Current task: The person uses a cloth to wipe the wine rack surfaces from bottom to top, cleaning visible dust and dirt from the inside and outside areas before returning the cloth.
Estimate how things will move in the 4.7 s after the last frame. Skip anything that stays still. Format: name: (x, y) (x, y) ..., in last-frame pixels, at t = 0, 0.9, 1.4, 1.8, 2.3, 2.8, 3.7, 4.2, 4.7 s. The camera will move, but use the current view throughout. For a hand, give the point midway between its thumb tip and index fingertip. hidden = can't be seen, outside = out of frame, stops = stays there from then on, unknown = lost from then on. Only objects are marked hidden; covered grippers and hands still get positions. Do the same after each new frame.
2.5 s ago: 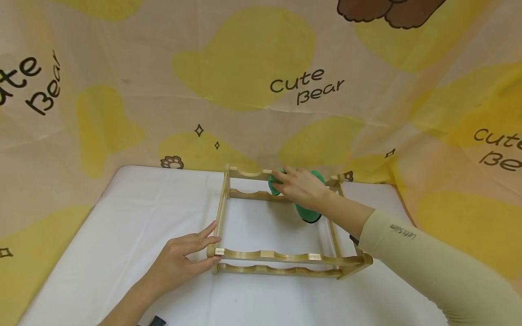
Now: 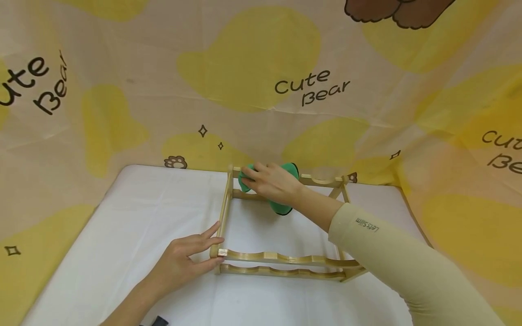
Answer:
green cleaning cloth: (275, 187) (301, 189) (319, 188) (324, 188) (331, 182) (350, 176) (383, 193) (396, 209) (405, 217)
left hand: (220, 254) (220, 254) (220, 254) (220, 254) (221, 252) (221, 249) (222, 248) (219, 247) (212, 234)
right hand: (248, 181) (274, 185) (292, 184) (296, 186) (304, 177) (328, 170) (365, 180) (377, 196) (387, 204)

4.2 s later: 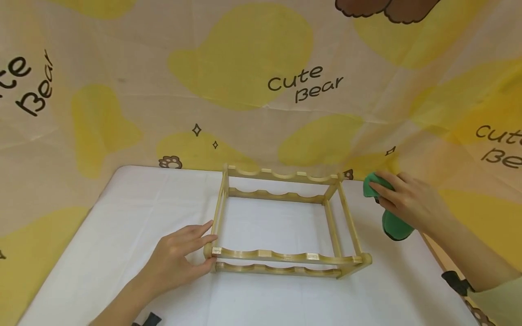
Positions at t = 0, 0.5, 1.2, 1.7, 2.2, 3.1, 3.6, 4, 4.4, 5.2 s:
green cleaning cloth: (391, 206) (399, 214) (401, 220) (399, 219) (401, 221) (400, 222) (399, 224) stops
left hand: (212, 248) (205, 235) (204, 214) (208, 207) (210, 200) (250, 222) (296, 249) (331, 268) (351, 281) (337, 286)
right hand: (372, 193) (381, 201) (384, 206) (383, 206) (384, 207) (384, 208) (382, 210) stops

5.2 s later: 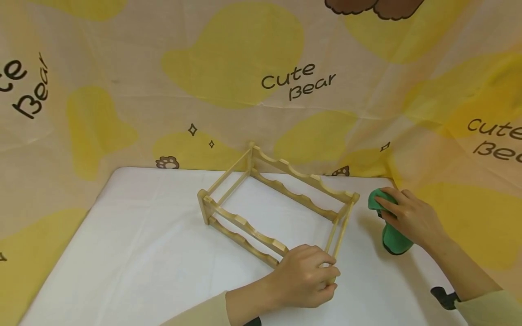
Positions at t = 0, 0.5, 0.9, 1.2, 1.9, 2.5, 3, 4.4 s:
wooden wine rack: (279, 219) (279, 226) (286, 229) (289, 229) (281, 219) (278, 211) stops
green cleaning cloth: (393, 221) (394, 221) (394, 220) (395, 219) (396, 220) (392, 219) (390, 219) (379, 232)
left hand: (332, 280) (320, 302) (313, 315) (301, 316) (253, 298) (237, 272) (237, 261) (231, 258)
right hand: (376, 207) (378, 207) (378, 207) (380, 206) (379, 206) (376, 206) (375, 205) (367, 221)

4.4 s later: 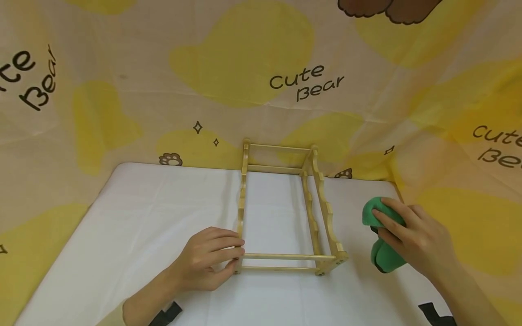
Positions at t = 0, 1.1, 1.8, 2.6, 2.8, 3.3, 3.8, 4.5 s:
green cleaning cloth: (386, 235) (368, 271) (340, 290) (327, 289) (323, 288) (309, 290) (286, 291) (287, 289)
right hand: (374, 223) (357, 268) (322, 311) (302, 287) (297, 286) (276, 283) (254, 282) (257, 283)

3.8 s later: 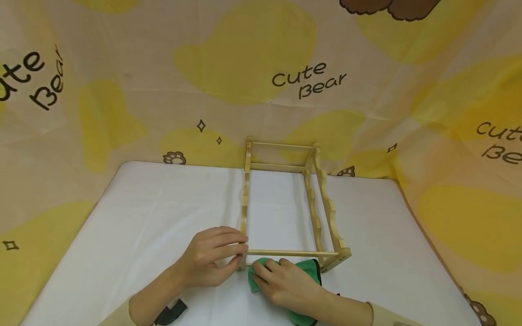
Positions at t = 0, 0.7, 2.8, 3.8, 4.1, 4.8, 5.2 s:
green cleaning cloth: (289, 287) (290, 285) (352, 284) (370, 277) (368, 277) (337, 274) (316, 272)
right hand: (257, 278) (261, 279) (327, 288) (346, 283) (346, 293) (314, 272) (290, 270)

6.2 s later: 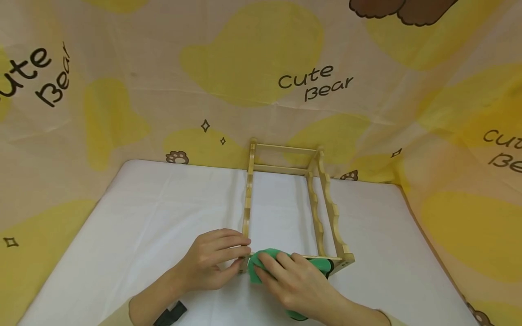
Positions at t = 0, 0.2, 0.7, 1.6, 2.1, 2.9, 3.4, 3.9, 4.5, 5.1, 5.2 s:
wooden wine rack: (290, 209) (291, 209) (290, 208) (291, 208) (291, 208) (292, 208) (292, 208) (291, 208) (292, 217) (290, 227) (289, 228)
green cleaning cloth: (287, 275) (294, 276) (316, 280) (347, 284) (360, 285) (381, 285) (394, 278) (390, 266) (392, 261) stops
left hand: (243, 255) (244, 255) (244, 255) (244, 255) (247, 255) (248, 255) (248, 256) (249, 255) (239, 257) (224, 248) (222, 245)
right hand: (258, 271) (264, 273) (285, 275) (318, 278) (332, 278) (355, 280) (369, 269) (373, 249) (377, 241) (380, 239) (381, 238)

